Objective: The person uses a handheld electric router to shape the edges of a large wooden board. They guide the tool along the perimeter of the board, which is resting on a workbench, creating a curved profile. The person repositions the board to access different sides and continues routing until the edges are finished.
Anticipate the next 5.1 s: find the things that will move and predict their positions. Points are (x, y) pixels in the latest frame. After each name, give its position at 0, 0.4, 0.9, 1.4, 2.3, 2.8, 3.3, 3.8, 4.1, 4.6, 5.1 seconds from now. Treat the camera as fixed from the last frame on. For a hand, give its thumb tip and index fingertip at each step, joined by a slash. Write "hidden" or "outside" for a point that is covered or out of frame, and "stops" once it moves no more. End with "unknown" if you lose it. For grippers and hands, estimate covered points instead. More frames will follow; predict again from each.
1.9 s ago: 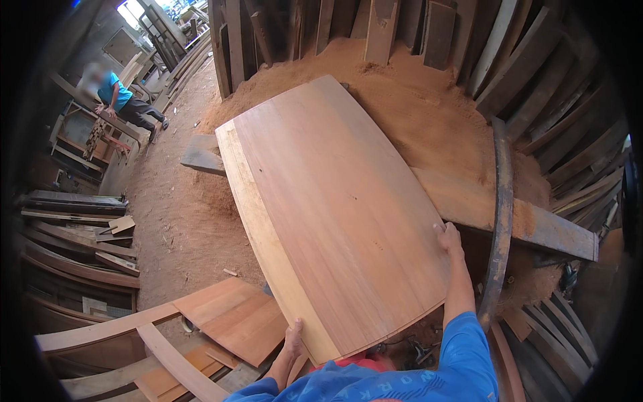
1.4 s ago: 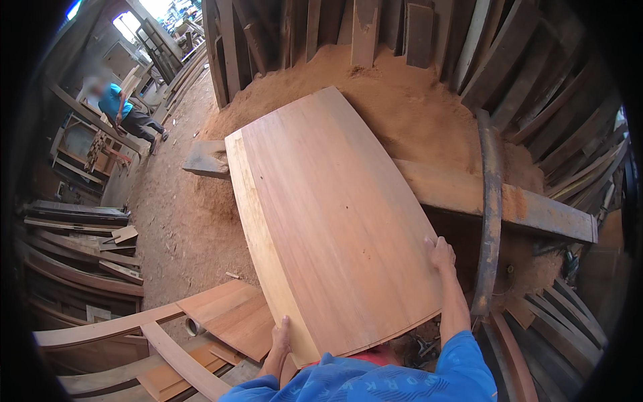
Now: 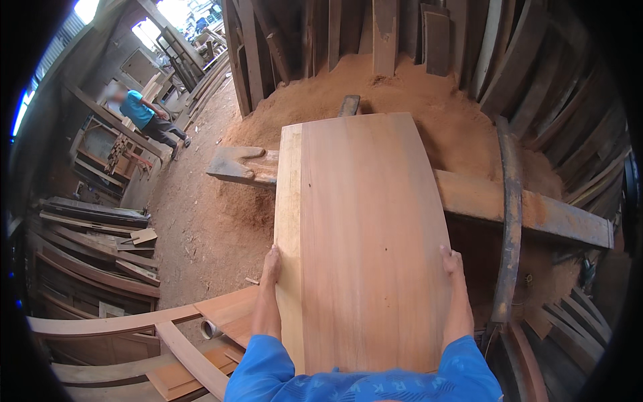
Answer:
large wooden board with pale stripe: (362, 241) (392, 235) (435, 249) (450, 254) (448, 267) (431, 244) (417, 219) (413, 217) (416, 219) (408, 231) (391, 239)
left hand: (273, 247)/(281, 251) (294, 230)/(303, 233) (365, 206)/(365, 212) (389, 210)/(389, 212) (360, 226)/(360, 235) (366, 187)/(359, 182) (328, 178)/(325, 165) (303, 221)/(305, 222) (301, 210)/(305, 212) (290, 190)/(291, 196) (282, 211)/(286, 214)
right hand: (441, 247)/(445, 251) (464, 267)/(469, 275) (488, 319)/(485, 327) (482, 336)/(477, 337) (449, 370)/(439, 367) (400, 347)/(393, 345) (370, 314)/(364, 310) (439, 299)/(434, 293) (445, 286)/(443, 287) (398, 307)/(395, 306) (413, 329)/(410, 323)

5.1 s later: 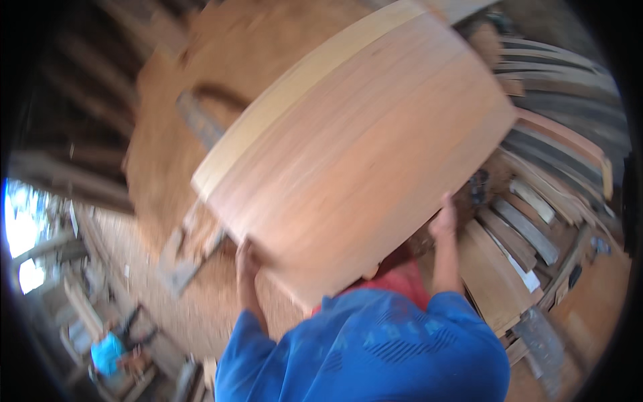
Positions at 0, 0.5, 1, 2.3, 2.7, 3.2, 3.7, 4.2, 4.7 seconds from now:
smaller reddish wooden panel: hidden (328, 324) (328, 324) (328, 324) (328, 324) (328, 324) (362, 330) (365, 318) (425, 320)
left hand: (248, 241)/(253, 238) (302, 289)/(304, 281) (282, 272)/(281, 270) (249, 242)/(253, 242) (250, 236)/(252, 242) (253, 227)/(250, 238) (251, 223)/(249, 232) (251, 226)/(251, 236) (258, 228)/(260, 233)
right hand: (449, 193)/(438, 189) (464, 170)/(453, 168) (456, 171)/(448, 170) (426, 200)/(419, 209) (417, 264)/(412, 264) (368, 332)/(377, 339) (352, 323)/(361, 326) (347, 320)/(354, 320) (437, 317)/(439, 317)

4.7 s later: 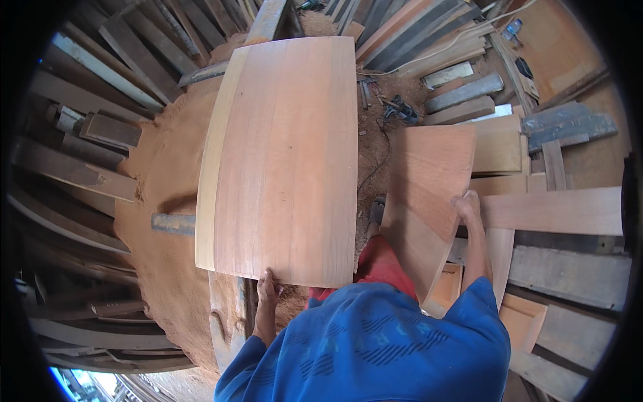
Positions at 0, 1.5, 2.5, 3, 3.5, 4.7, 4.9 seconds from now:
large wooden board with pale stripe: (281, 161) (256, 171) (277, 174) (286, 161) (289, 173) (287, 152) (290, 146)
smaller reddish wooden panel: (427, 196) (447, 130) (454, 118) stops
left hand: (267, 268)/(273, 273) (272, 291)/(287, 299) (283, 291)/(294, 289) (338, 289)/(345, 284) (344, 282)/(350, 276) (344, 307)/(352, 301) (348, 286)/(350, 280)
right hand: (455, 201)/(459, 201) (468, 118)/(473, 121) (392, 132)/(391, 136) (349, 126)/(347, 130) (354, 231)/(349, 239) (361, 81)/(356, 85) (353, 66)/(354, 70)

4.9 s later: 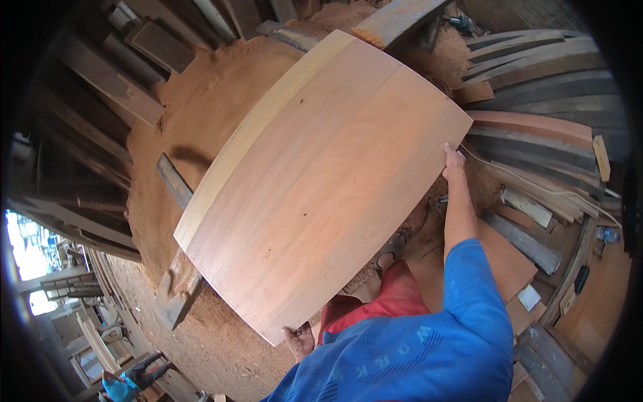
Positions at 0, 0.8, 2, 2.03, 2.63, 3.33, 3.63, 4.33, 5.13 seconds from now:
large wooden board with pale stripe: (320, 181) (313, 186) (318, 184) (317, 185) (346, 146) stops
blue-grey electric router: (458, 206) (458, 206) (458, 206) (458, 206) (458, 206) (458, 206) (458, 206) (447, 218) (447, 227)
left hand: (280, 331)/(288, 324) (288, 326)/(293, 321) (330, 295)/(325, 297) (329, 281)/(323, 282) (371, 145)/(359, 118) unknown
right hand: (447, 143)/(445, 144) (449, 145)/(447, 147) (437, 169)/(432, 172) (437, 173)/(432, 176) (447, 249)/(443, 250) (478, 172)/(468, 167) (458, 131)/(452, 132) (452, 225)/(446, 230) (455, 238)/(454, 236)

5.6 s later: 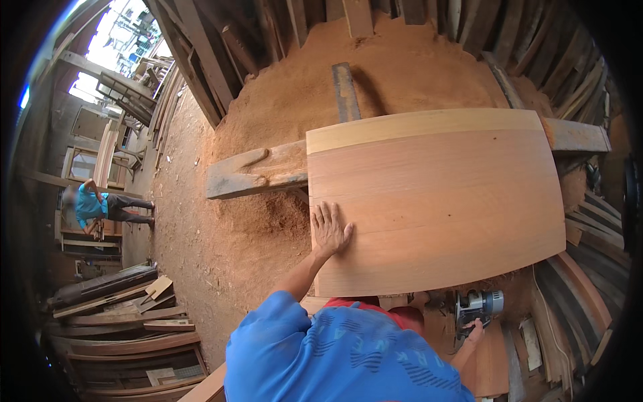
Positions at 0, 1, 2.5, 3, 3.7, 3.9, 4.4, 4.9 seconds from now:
large wooden board with pale stripe: (437, 196) (425, 199) (391, 209) stops
blue-grey electric router: (478, 307) (428, 306) (319, 336) (318, 334) (331, 314) (325, 315) (322, 314) (321, 309)
left hand: (351, 224)/(335, 205) (308, 204)/(312, 207) (310, 349)/(366, 341) (361, 291)/(382, 280) (312, 286)/(328, 289) (314, 285)/(325, 287) (313, 283)/(322, 283) (315, 279)/(320, 279)
right hand: (478, 318)/(476, 319) (430, 310)/(429, 311) (268, 343)/(279, 344) (274, 333)/(285, 336) (279, 309)/(287, 313) (275, 302)/(286, 308) (275, 298)/(282, 303) (275, 291)/(280, 296)

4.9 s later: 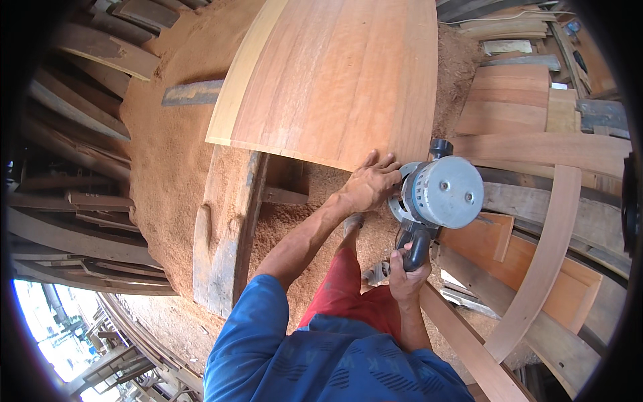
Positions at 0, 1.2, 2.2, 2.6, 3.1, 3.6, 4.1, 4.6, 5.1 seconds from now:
blue-grey electric router: (435, 197) (442, 162) (448, 120) (449, 118) (434, 190) (441, 155) (448, 115) (449, 92) (448, 78)
left hand: (393, 192)/(395, 183) (397, 162)/(400, 150) (407, 128)/(408, 120) (408, 125)/(409, 117) (393, 180)/(396, 167) (399, 156)/(400, 146) (407, 123)/(406, 115) (408, 102)/(408, 96) (412, 83)/(409, 81)
right hand: (396, 253)/(405, 247) (405, 218)/(414, 214) (417, 176)/(425, 171) (417, 175)/(425, 170) (395, 245)/(404, 238) (405, 212)/(414, 206) (416, 172)/(424, 165) (422, 144)/(428, 140) (425, 122)/(432, 112)

